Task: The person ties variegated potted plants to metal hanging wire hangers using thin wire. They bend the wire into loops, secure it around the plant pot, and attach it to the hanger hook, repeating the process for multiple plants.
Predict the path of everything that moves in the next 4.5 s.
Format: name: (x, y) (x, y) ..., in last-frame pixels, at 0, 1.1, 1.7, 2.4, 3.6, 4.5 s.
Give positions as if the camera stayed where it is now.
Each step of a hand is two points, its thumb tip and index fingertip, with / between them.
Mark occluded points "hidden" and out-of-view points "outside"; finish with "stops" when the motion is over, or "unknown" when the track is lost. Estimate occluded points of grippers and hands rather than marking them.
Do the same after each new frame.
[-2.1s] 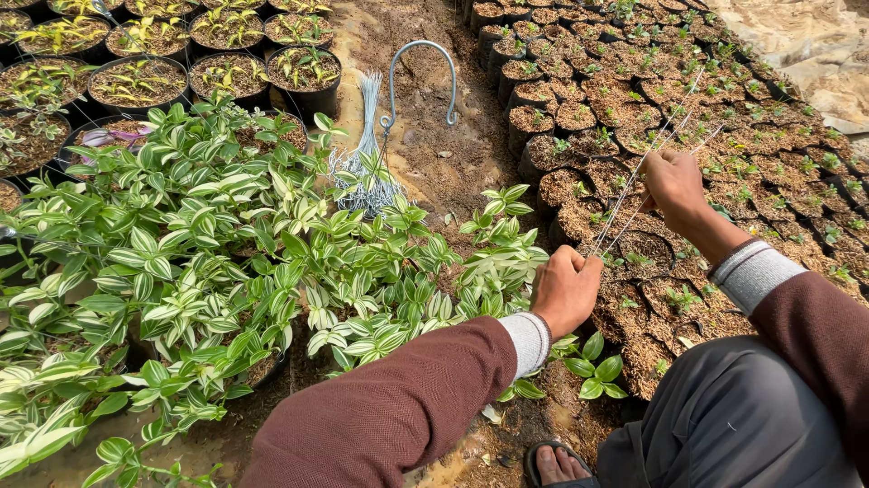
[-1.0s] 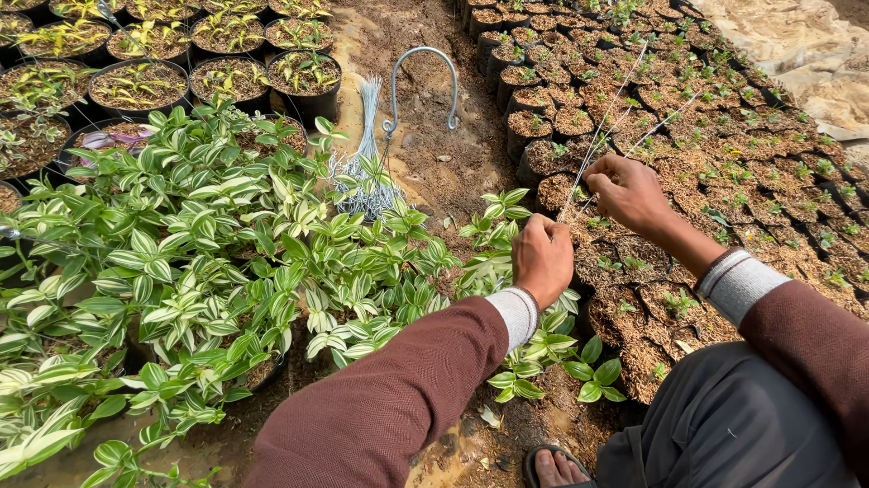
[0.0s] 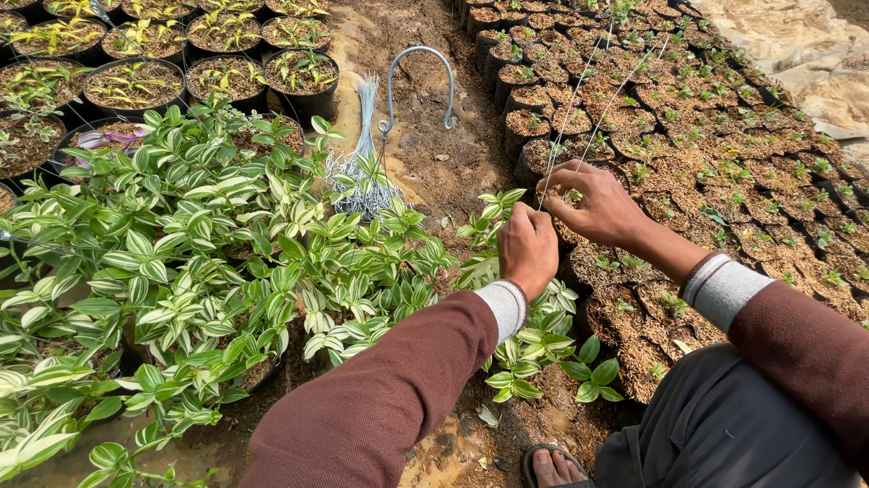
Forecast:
three-wire metal plant hanger with hook: (547, 187) (549, 184) (571, 183) (598, 195) (550, 169) (538, 170)
left hand: (543, 211)/(539, 226) (551, 204)/(548, 234) (571, 219)/(564, 236) (600, 230)/(586, 230) (552, 179)/(546, 193) (541, 169)/(535, 183)
right hand: (548, 201)/(549, 190) (562, 199)/(556, 188) (575, 192)/(574, 183) (598, 179)/(572, 180) (571, 180)/(575, 186) (550, 214)/(554, 194)

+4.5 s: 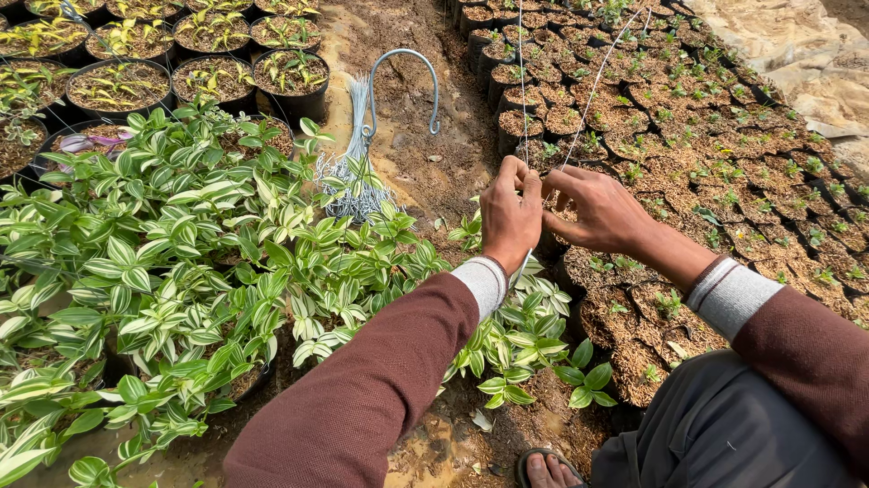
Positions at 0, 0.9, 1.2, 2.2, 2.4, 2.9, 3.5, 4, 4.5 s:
three-wire metal plant hanger with hook: (532, 171) (569, 169) (570, 169) (565, 171) (567, 171) (586, 192) (624, 287) (615, 286) (625, 298)
left hand: (535, 171)/(529, 184) (576, 192)/(569, 169) (579, 196)/(568, 171) (581, 197)/(562, 185) (580, 197)/(562, 183) (579, 230)/(575, 206) (603, 357)/(612, 333) (596, 365)/(603, 342) (606, 378)/(610, 356)
right hand: (544, 215)/(548, 196) (569, 188)/(578, 170) (563, 188)/(578, 172) (561, 188)/(575, 172) (561, 188)/(574, 171) (580, 169)/(587, 163) (624, 163)/(633, 148) (607, 172)/(619, 154) (613, 172)/(620, 163)

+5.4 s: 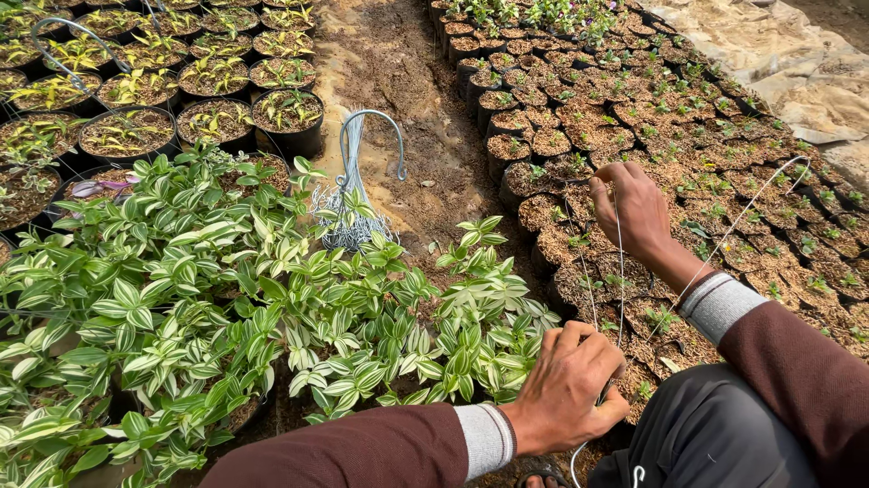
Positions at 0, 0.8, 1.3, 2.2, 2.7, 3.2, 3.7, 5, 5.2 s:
three-wire metal plant hanger with hook: (622, 312) (628, 311) (617, 298) (609, 293) (617, 299) (604, 286) (593, 264) (605, 289) (630, 309)
left hand: (614, 392)/(609, 369) (619, 389)/(615, 370) (612, 372)/(605, 355) (608, 357)/(602, 342) (614, 374)/(607, 357) (605, 350)/(595, 340) (590, 321)/(584, 312) (618, 351)/(608, 340) (648, 384)/(631, 371)
right hand: (595, 182)/(603, 182) (594, 179)/(602, 180) (594, 178)/(602, 178) (589, 180)/(599, 181) (595, 179)/(601, 183) (580, 186)/(587, 188) (565, 193)/(575, 183) (559, 206)/(564, 200) (575, 197)/(577, 197)

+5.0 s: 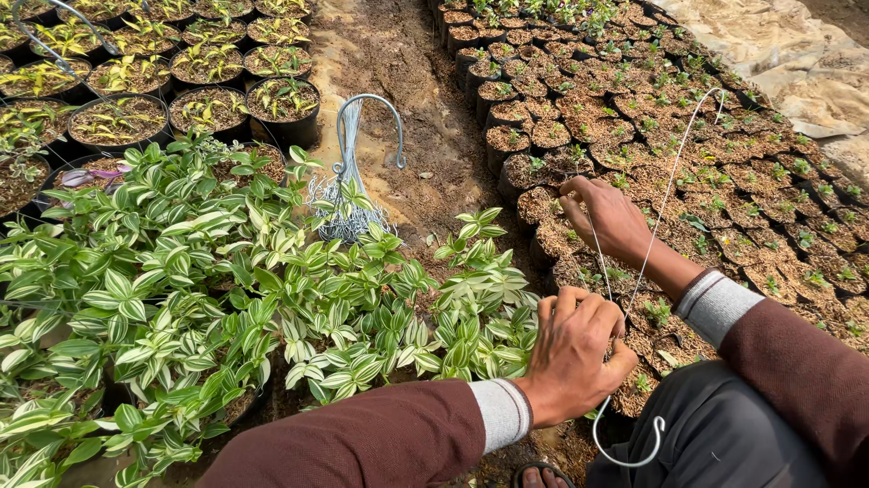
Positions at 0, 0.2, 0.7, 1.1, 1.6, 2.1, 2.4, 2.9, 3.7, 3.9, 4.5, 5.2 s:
three-wire metal plant hanger with hook: (608, 285) (633, 305) (625, 301) (629, 305) (631, 307) (634, 311) (639, 317) stops
left hand: (622, 347)/(611, 336) (651, 381)/(634, 368) (640, 376)/(627, 362) (645, 382)/(630, 368) (648, 387)/(632, 375) (652, 393)/(636, 382) (659, 405)/(642, 392) (658, 404)/(640, 393) (658, 409)/(643, 396) stops
right hand: (562, 201)/(567, 194) (578, 191)/(580, 192) (575, 194)/(578, 188) (579, 195)/(581, 191) (581, 195)/(582, 189) (580, 196)/(583, 189) (581, 194)/(585, 189) (582, 194)/(585, 188) (581, 194)/(586, 191) (581, 194)/(587, 192) (585, 190)/(590, 176) (584, 193)/(584, 184)

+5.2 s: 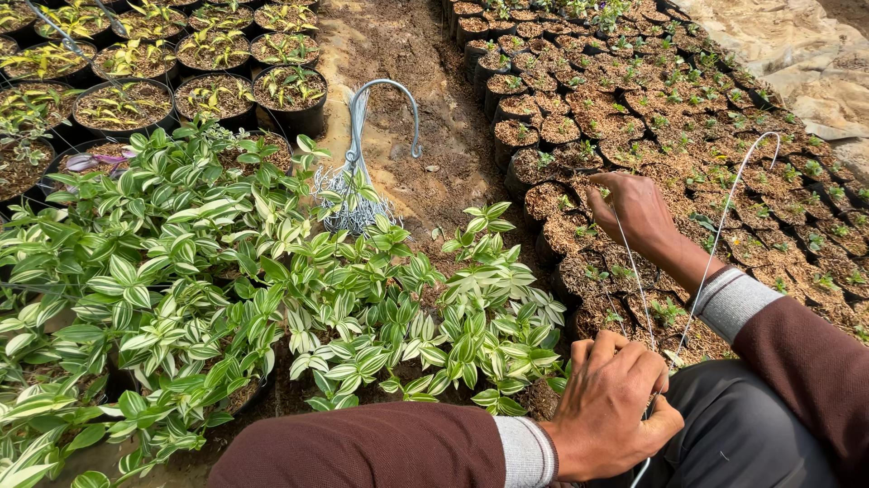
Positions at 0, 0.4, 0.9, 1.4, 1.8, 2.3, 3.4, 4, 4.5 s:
three-wire metal plant hanger with hook: (648, 319) (646, 319) (646, 318) (647, 318) (647, 318) (644, 318) (645, 294) (574, 229) (542, 210)
left hand: (666, 409)/(647, 395) (664, 408)/(647, 395) (663, 407)/(645, 396) (663, 407)/(645, 395) (663, 407)/(646, 395) (661, 408)/(643, 397) (660, 352)/(643, 342) (576, 240)/(564, 239) (533, 190)/(520, 202)
right hand: (592, 189)/(592, 180) (592, 193)/(592, 181) (591, 194)/(593, 177) (594, 188)/(598, 164) (594, 192)/(599, 166) (597, 193)/(599, 173) (605, 189)/(600, 183) (625, 182)/(631, 190) (628, 196)/(639, 214)

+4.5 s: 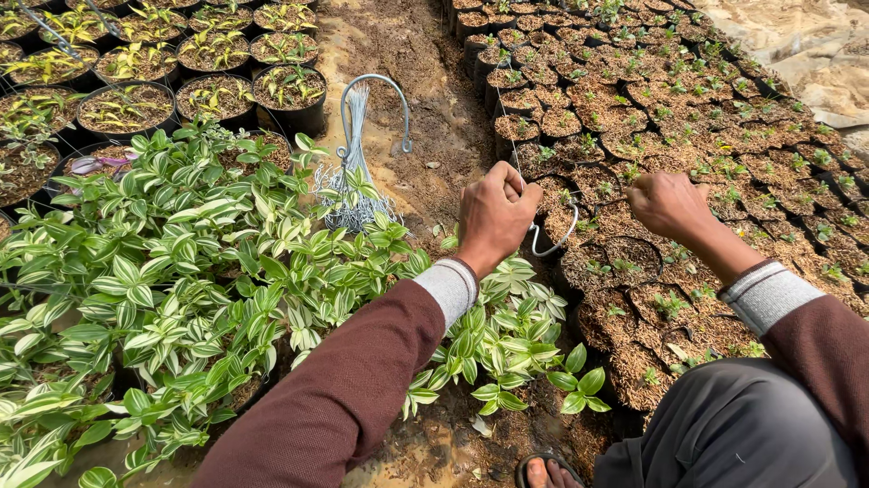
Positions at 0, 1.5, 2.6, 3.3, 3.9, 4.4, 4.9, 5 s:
three-wire metal plant hanger with hook: (543, 206) (515, 222) (489, 198) (471, 193) (475, 187) (468, 183) (463, 177) (464, 176)
left hand: (532, 186)/(520, 198) (492, 209)/(490, 230) (470, 219)/(464, 221) (461, 197)/(455, 199) (463, 193)/(452, 188) (458, 190)/(446, 184) stops
right hand: (630, 190)/(642, 209) (651, 201)/(672, 217) (628, 206)/(659, 216) (612, 225)/(613, 242) (607, 249)/(604, 257) (606, 239)/(602, 253) (615, 217)/(631, 233) (615, 213)/(630, 231)

